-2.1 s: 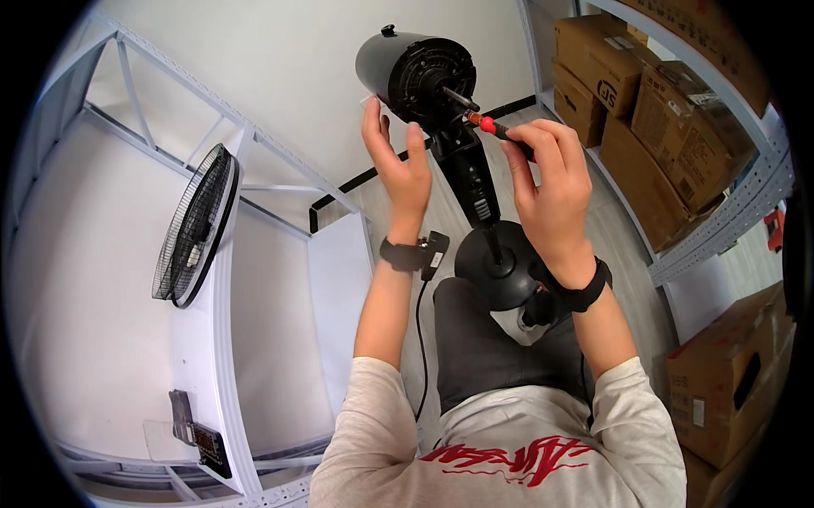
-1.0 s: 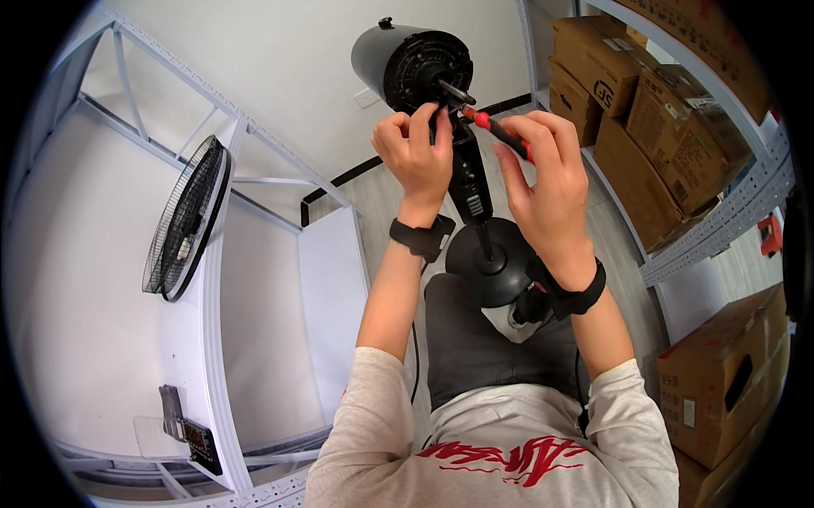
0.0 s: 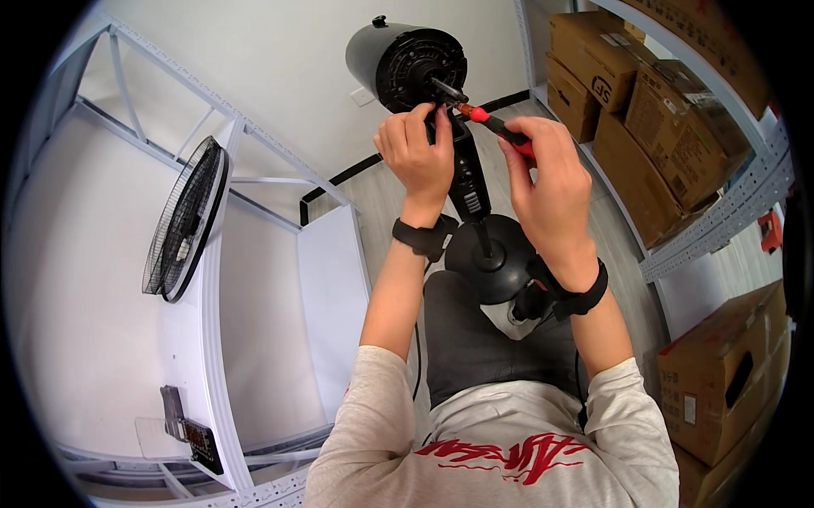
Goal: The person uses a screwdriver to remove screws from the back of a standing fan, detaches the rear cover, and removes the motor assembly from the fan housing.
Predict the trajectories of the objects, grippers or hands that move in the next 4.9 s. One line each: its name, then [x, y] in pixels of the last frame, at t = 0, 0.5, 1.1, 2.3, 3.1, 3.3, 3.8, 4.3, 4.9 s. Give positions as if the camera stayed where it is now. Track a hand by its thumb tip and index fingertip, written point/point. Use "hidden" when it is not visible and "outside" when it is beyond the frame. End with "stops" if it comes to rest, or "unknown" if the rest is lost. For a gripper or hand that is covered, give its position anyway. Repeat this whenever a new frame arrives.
red and black screwdriver: [496, 124] [510, 151] [518, 96] [507, 91] [509, 83] [510, 84] [510, 83] [506, 88] [506, 81]
metal screwdriver bit: [449, 103] [449, 124] [456, 67] stops
small silver screw: [445, 103] [444, 121] hidden hidden hidden hidden hidden hidden hidden
left hand: [440, 110]/[430, 107] [444, 118]/[442, 106] [353, 129]/[361, 118] [359, 124]/[369, 117] [407, 80]/[373, 54] stops
right hand: [508, 144]/[519, 122] [526, 167]/[533, 155] [533, 112]/[545, 100] [519, 99]/[536, 101] [521, 90]/[537, 84] [522, 87]/[548, 90] [521, 95]/[541, 94] [532, 91]/[548, 90] [528, 96]/[551, 93]

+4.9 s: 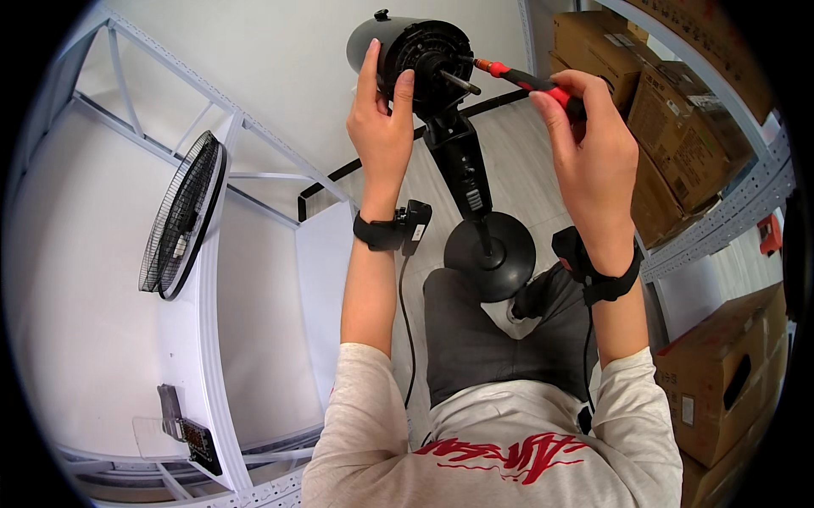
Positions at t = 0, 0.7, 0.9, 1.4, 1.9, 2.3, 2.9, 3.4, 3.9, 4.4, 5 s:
red and black screwdriver: [516, 77] [518, 81] [517, 85] [520, 89] [518, 84] [520, 81] [520, 83] [523, 83] [523, 83] [527, 88] [540, 164]
metal screwdriver bit: [463, 58] [462, 59] [462, 59] [463, 59] [464, 60] [464, 59] [466, 59] [467, 60] [467, 60] [466, 60] [476, 133]
small silver screw: hidden hidden hidden hidden hidden hidden [457, 56] [458, 56] [458, 57] [458, 57] [467, 130]
left hand: [414, 75]/[377, 49] [413, 75]/[376, 45] [412, 75]/[377, 48] [415, 75]/[378, 48] [413, 77]/[378, 48] [413, 77]/[377, 48] [415, 76]/[379, 47] [412, 75]/[376, 46] [413, 78]/[378, 50] [415, 101]/[379, 92] [444, 113]/[484, 130]
right hand: [539, 94]/[563, 92] [532, 100]/[557, 97] [532, 100]/[553, 101] [538, 100]/[568, 121] [535, 103]/[566, 103] [537, 95]/[553, 85] [533, 96]/[539, 82] [530, 91]/[544, 76] [524, 95]/[540, 73] [542, 103]/[548, 84] [553, 179]/[563, 163]

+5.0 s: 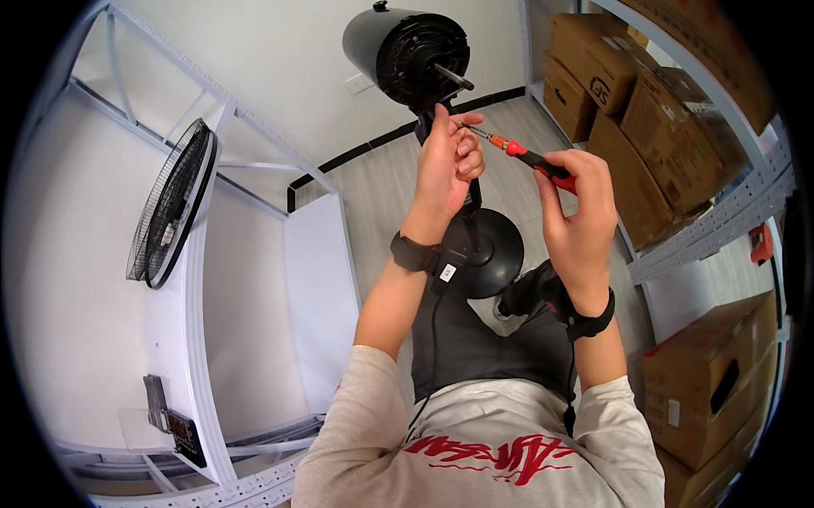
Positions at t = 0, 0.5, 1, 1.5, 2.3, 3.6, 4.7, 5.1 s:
red and black screwdriver: [530, 159] [487, 135] [464, 106] [464, 106] [470, 108] [472, 101] [476, 112] [470, 106]
metal screwdriver bit: [467, 126] [413, 96] [403, 78] stops
left hand: [436, 106]/[476, 124] [389, 128]/[403, 123] [371, 133]/[379, 121] [424, 89]/[373, 36] stops
right hand: [543, 174]/[554, 159] [504, 153]/[511, 139] [485, 122]/[483, 107] [472, 119]/[491, 99] [487, 114]/[504, 126] [489, 124]/[529, 130] [491, 136]/[530, 153] [485, 134]/[521, 129]

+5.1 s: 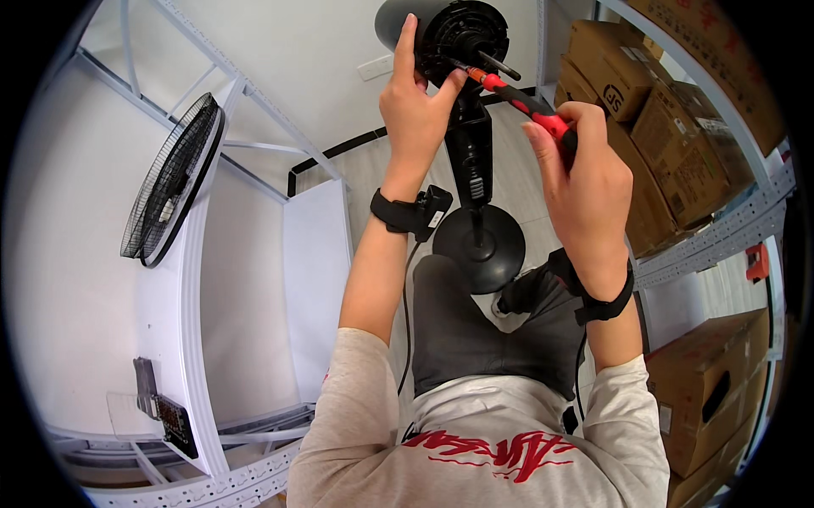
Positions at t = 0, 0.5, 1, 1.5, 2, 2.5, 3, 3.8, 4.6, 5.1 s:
red and black screwdriver: [514, 97] [512, 96] [515, 100] [513, 94] [516, 104] [513, 97] [512, 90] [514, 92] [552, 117] [545, 61]
metal screwdriver bit: [454, 62] [455, 62] [452, 59] [452, 59] [451, 60] [450, 60] [452, 60] [455, 61] [462, 77] [474, 27]
left hand: [462, 76]/[410, 21] [463, 73]/[411, 18] [461, 71]/[411, 17] [457, 70]/[411, 15] [454, 75]/[409, 18] [454, 73]/[408, 17] [458, 70]/[410, 16] [459, 69]/[409, 14] [435, 81]/[441, 73] [396, 123]/[405, 122]
right hand: [526, 126]/[562, 125] [531, 127]/[552, 116] [529, 128]/[546, 112] [530, 117]/[543, 106] [519, 98]/[548, 89] [527, 117]/[548, 107] [523, 114]/[534, 102] [525, 110]/[529, 91] [568, 129]/[578, 115] [553, 73]/[563, 60]

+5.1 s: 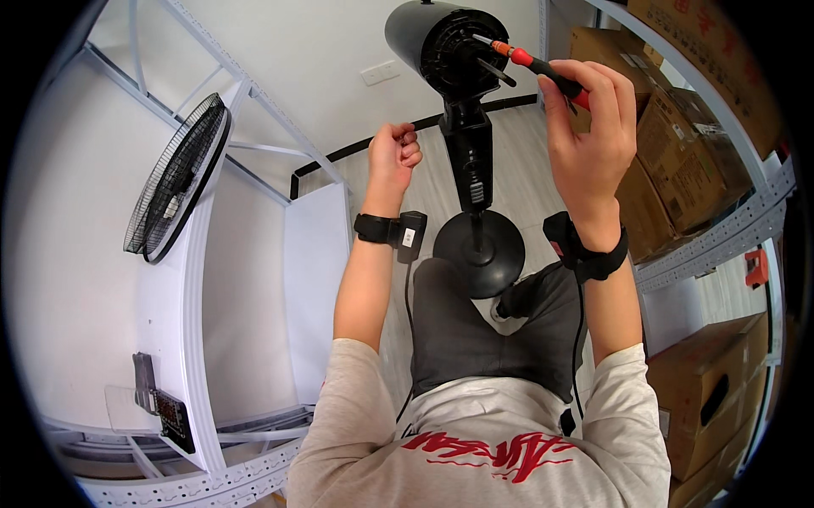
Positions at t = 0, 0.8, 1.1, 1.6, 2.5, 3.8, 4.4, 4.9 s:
left hand: [399, 127]/[407, 127] [386, 73]/[384, 61] [449, 45]/[417, 5] [453, 48]/[433, 15] [450, 46]/[427, 13] [453, 51]/[435, 18] [449, 48]/[432, 18] [456, 51]/[440, 19]
right hand: [548, 79]/[557, 66] [542, 61]/[561, 55] [550, 64]/[566, 56] [564, 74]/[575, 66] [561, 77]/[581, 60] [543, 67]/[559, 53] [540, 72]/[565, 47] [551, 75]/[560, 55]

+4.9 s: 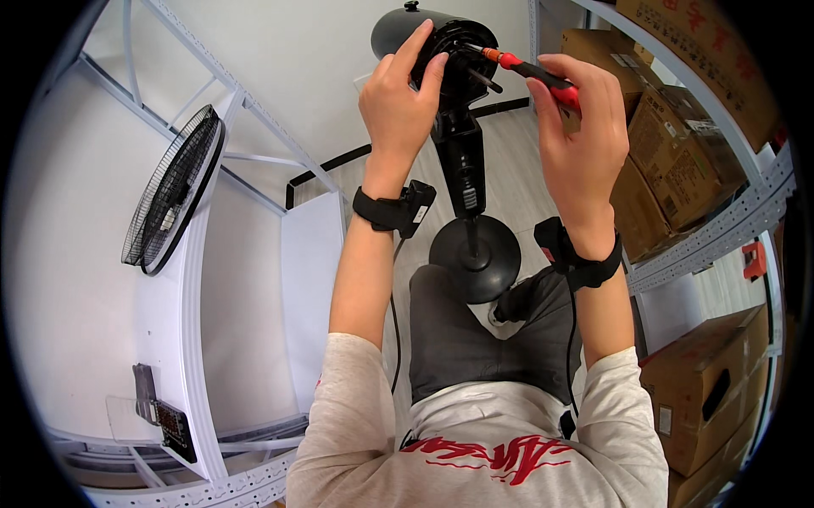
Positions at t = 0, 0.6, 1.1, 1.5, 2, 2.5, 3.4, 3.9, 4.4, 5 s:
red and black screwdriver: [528, 70] [536, 95] [406, 152] [228, 243] [183, 322] [190, 317] [315, 173] [457, 169] [202, 334] [200, 388]
metal screwdriver bit: [466, 44] [455, 58] [320, 145] [189, 264] [161, 345] [166, 341] [228, 159] [368, 107] [186, 317] [143, 421]
left hand: [443, 59]/[427, 27] [450, 72]/[438, 38] [298, 155]/[306, 158] [206, 290]/[212, 284] [174, 360]/[167, 360] [172, 361]/[167, 361] [243, 158]/[267, 131] [365, 115]/[400, 89] [142, 339]/[146, 326] [139, 427]/[138, 419]
right hand: [538, 79]/[546, 59] [547, 110]/[561, 93] [430, 164]/[431, 148] [244, 241]/[235, 234] [192, 315]/[186, 314] [199, 311]/[192, 308] [343, 191]/[334, 174] [470, 189]/[468, 166] [221, 328]/[216, 320] [205, 394]/[205, 386]

